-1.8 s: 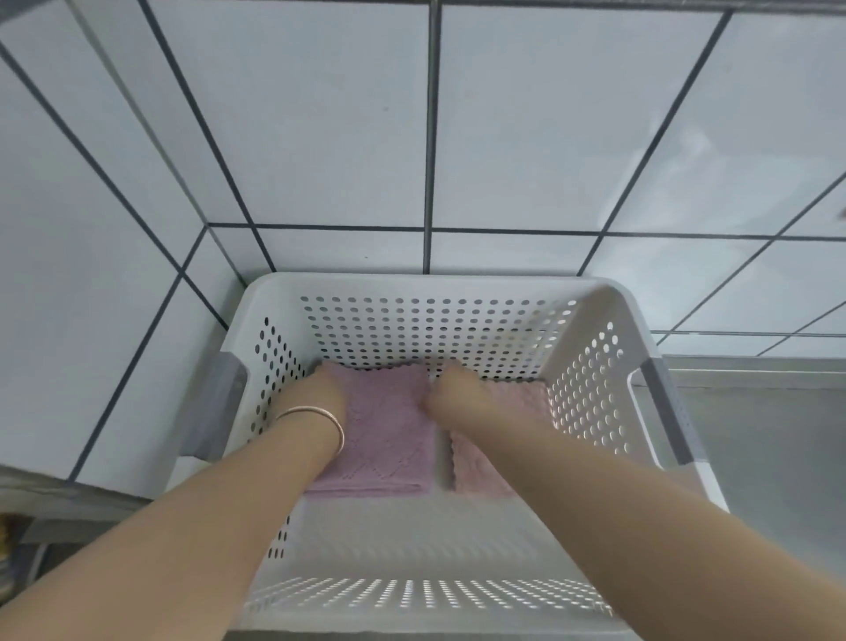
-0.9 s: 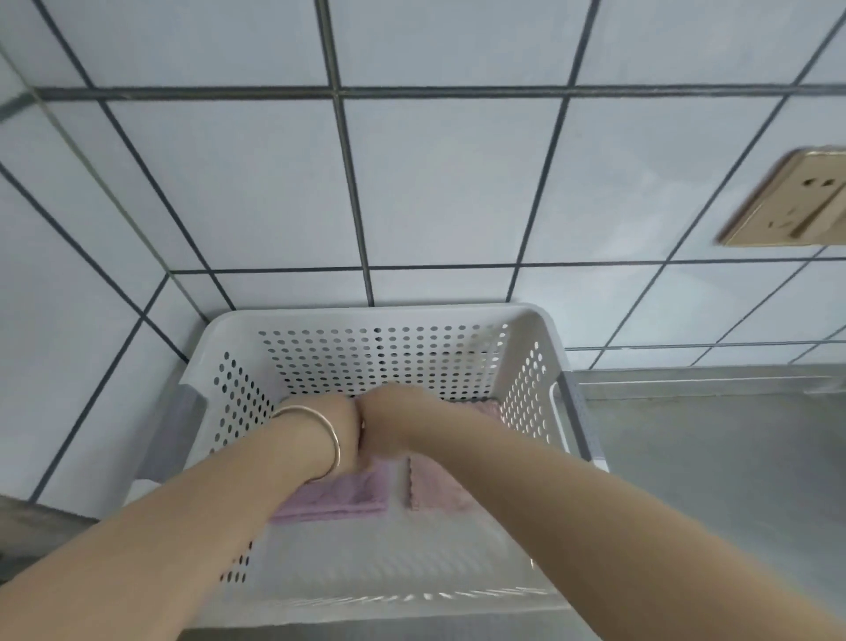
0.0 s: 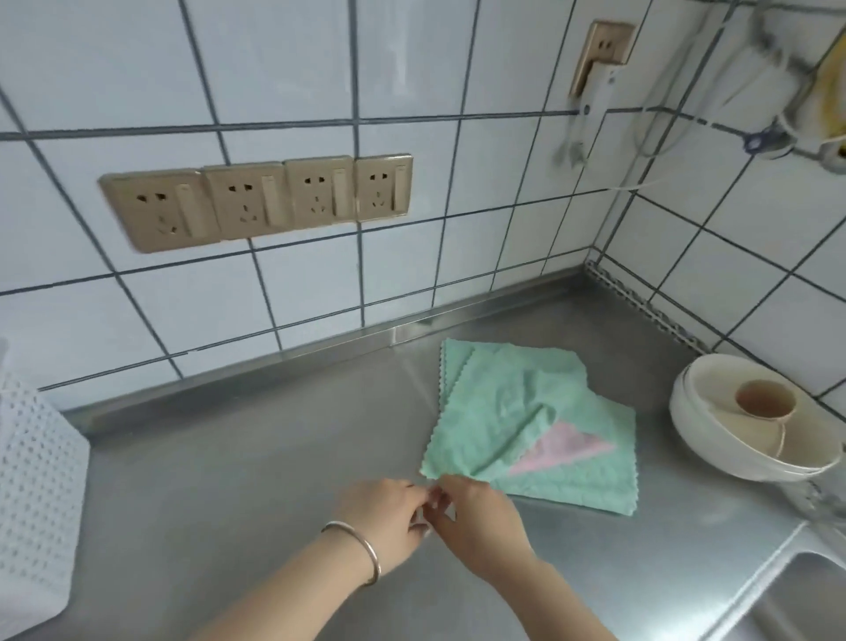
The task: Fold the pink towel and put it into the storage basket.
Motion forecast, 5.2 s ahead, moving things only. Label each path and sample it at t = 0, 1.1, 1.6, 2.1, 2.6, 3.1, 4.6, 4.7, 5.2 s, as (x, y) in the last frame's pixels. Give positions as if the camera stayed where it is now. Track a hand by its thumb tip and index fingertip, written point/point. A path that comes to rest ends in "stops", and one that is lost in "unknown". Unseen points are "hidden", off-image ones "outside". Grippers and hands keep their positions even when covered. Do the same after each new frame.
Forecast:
pink and green towel: (516, 416) (538, 386) (337, 441) (233, 434) (270, 547) (284, 550) (271, 545) (271, 541) (273, 594)
left hand: (431, 510)/(435, 494) (463, 425)/(471, 412) (210, 385)/(230, 371) (57, 508)/(114, 486) outside (154, 535)/(138, 542) outside outside outside
right hand: (427, 496)/(428, 492) (501, 389)/(516, 414) (377, 349)/(392, 349) (345, 417)/(339, 414) (382, 578)/(380, 578) (375, 471)/(383, 467) (390, 628)/(356, 608) (400, 615)/(369, 596) (379, 581)/(390, 585)

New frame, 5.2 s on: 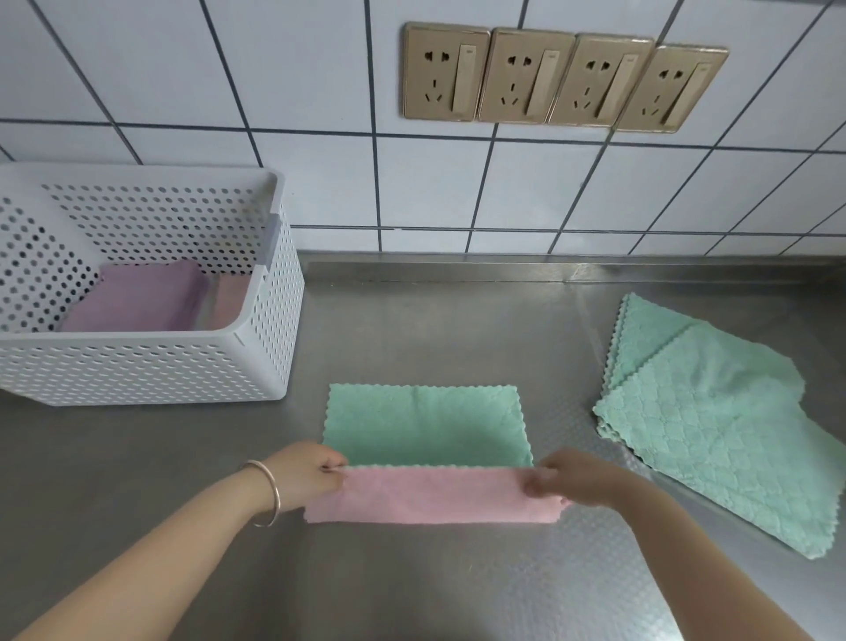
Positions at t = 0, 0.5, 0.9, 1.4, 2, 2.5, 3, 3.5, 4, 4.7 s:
pink and green towel: (430, 456) (427, 437) (426, 433) (421, 434) (395, 413) (378, 429) (377, 434) (371, 433) (373, 434) (402, 407)
left hand: (343, 476)/(323, 478) (346, 395)/(352, 405) (352, 380)/(346, 385) (450, 461)/(440, 421) (448, 384)/(452, 397) (356, 398)/(355, 415) (343, 412)/(340, 416) (325, 409)/(322, 419) (348, 422)/(324, 430) (372, 376)/(371, 390)
right hand: (520, 488)/(528, 496) (506, 405)/(507, 412) (505, 399)/(513, 407) (508, 442)/(529, 429) (451, 444)/(447, 428) (414, 477)/(393, 421) (416, 479)/(396, 424) (390, 507)/(379, 443) (408, 424)/(424, 430) (439, 364)/(434, 391)

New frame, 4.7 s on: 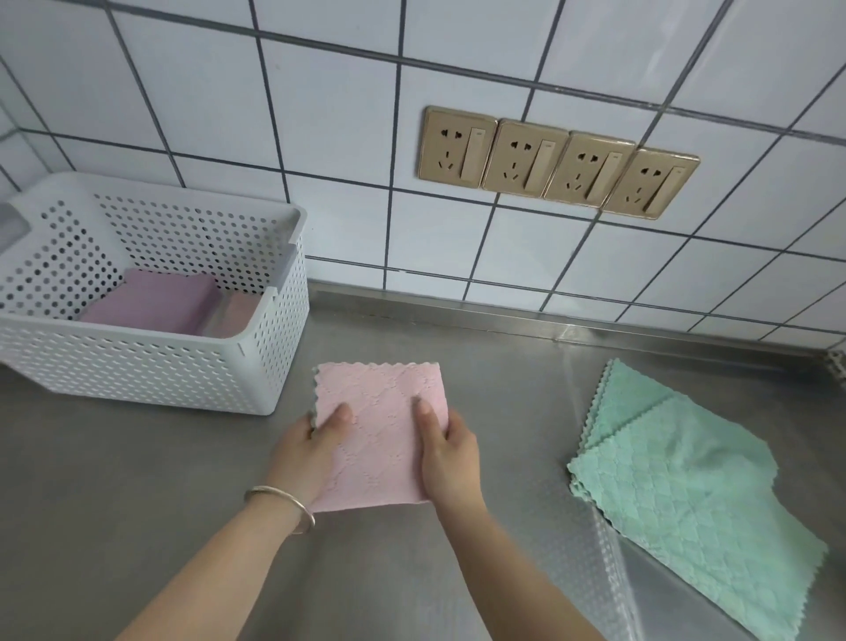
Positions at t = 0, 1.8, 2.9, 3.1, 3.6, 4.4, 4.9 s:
pink and green towel: (378, 435) (261, 336) hidden hidden hidden hidden hidden
pink and green towel: (697, 496) (697, 496) (697, 496) (697, 496) (691, 506) (708, 509) (707, 495)
left hand: (354, 401)/(351, 414) (226, 312)/(231, 305) (510, 452)/(519, 449) (561, 485)/(567, 479) (590, 534)/(601, 515) (645, 483)/(631, 494) (651, 435)/(653, 443)
right hand: (418, 398)/(411, 424) (294, 320)/(306, 318) (513, 451)/(527, 483) (604, 512)/(593, 507) (632, 514)/(625, 519) (661, 501)/(656, 502) (701, 555)/(711, 536)

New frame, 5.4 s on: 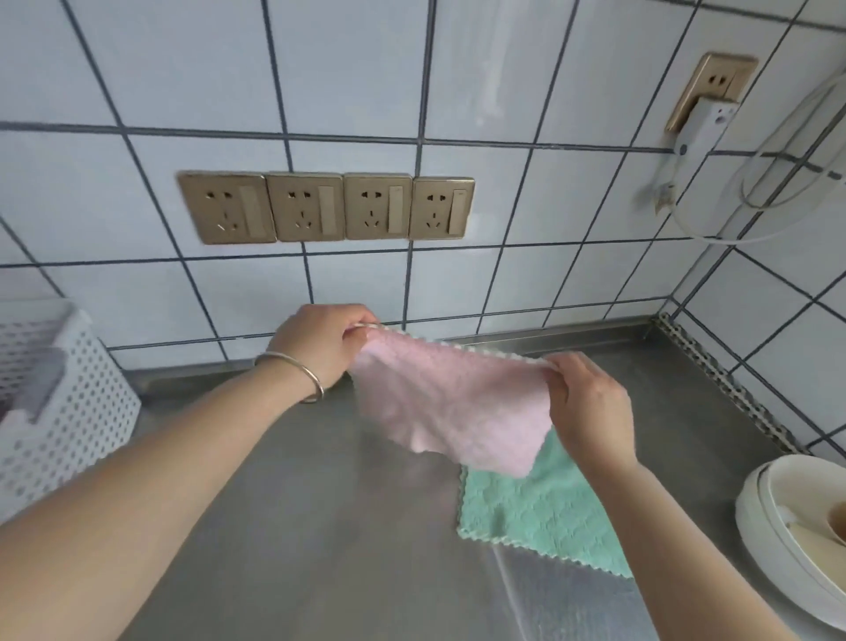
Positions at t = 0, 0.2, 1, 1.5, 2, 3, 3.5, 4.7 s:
pink and green towel: (452, 403) (352, 392) (274, 553) (288, 572) (293, 569) (286, 559) (283, 542) (297, 513)
left hand: (367, 325)/(378, 328) (223, 290)/(248, 293) outside (160, 523)/(155, 539) (182, 485)/(185, 503) outside outside (175, 478)/(178, 503)
right hand: (552, 369)/(548, 373) (448, 320)/(446, 320) (360, 619)/(353, 609) (373, 503)/(379, 508) (384, 471)/(378, 489) outside outside (359, 459)/(362, 466)

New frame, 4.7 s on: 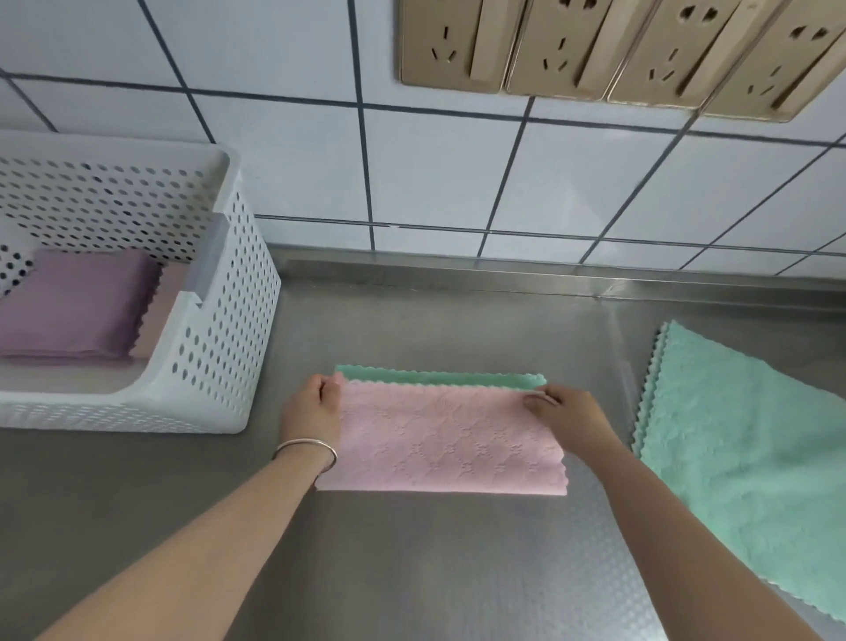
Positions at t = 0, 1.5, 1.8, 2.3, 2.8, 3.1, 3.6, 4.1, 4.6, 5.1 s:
pink and green towel: (443, 434) (436, 425) (414, 422) (389, 414) (386, 422) (384, 421) (387, 423) (389, 444) (361, 431) outside
left hand: (332, 374)/(333, 399) (459, 463)/(465, 412) (469, 387)/(464, 372) (358, 373)/(375, 377) (346, 392)/(337, 388) (350, 404)/(334, 374) (379, 424)/(368, 378) (346, 432)/(334, 440) (262, 425)/(249, 438) outside
right hand: (525, 400)/(528, 409) (546, 433)/(550, 443) (497, 439)/(499, 417) (408, 477)/(399, 401) (417, 467)/(399, 411) (398, 466)/(390, 424) (389, 429)/(398, 384) (431, 446)/(431, 461) (438, 415)/(435, 431) (128, 227)/(124, 219)

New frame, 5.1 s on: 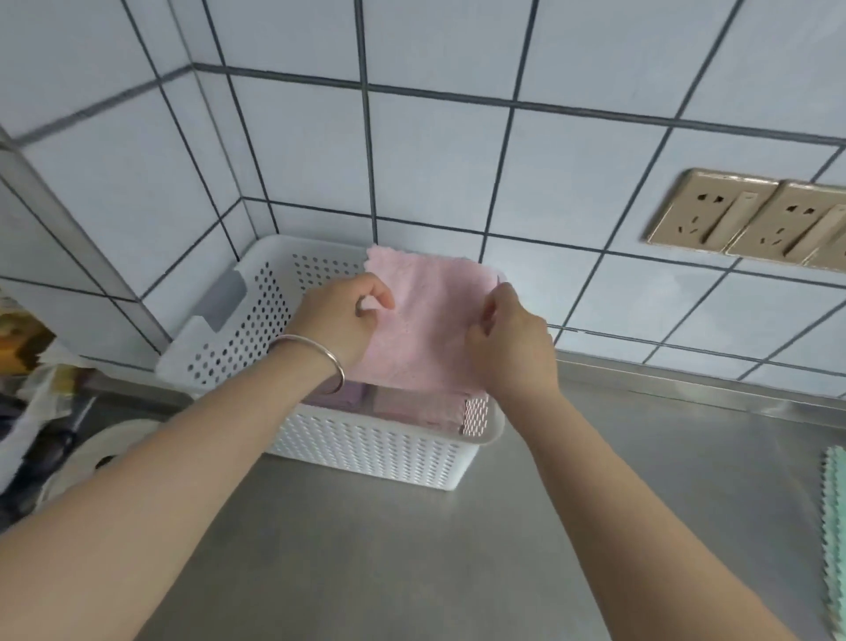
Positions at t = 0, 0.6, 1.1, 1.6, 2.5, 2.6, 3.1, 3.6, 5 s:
pink and green towel: (423, 321) (413, 372) stops
pink and green towel: (837, 529) (837, 529) (837, 529) (837, 529) outside outside outside (734, 385) (597, 579)
left hand: (370, 304)/(393, 303) (387, 367)/(405, 351) (415, 321)/(412, 334) (672, 543)/(677, 529) outside outside outside (709, 280)/(713, 276) (529, 462)/(530, 478)
right hand: (491, 321)/(486, 315) (452, 360)/(464, 346) (436, 315)/(440, 315) (704, 537)/(697, 547) outside outside outside outside (738, 535)/(728, 549)

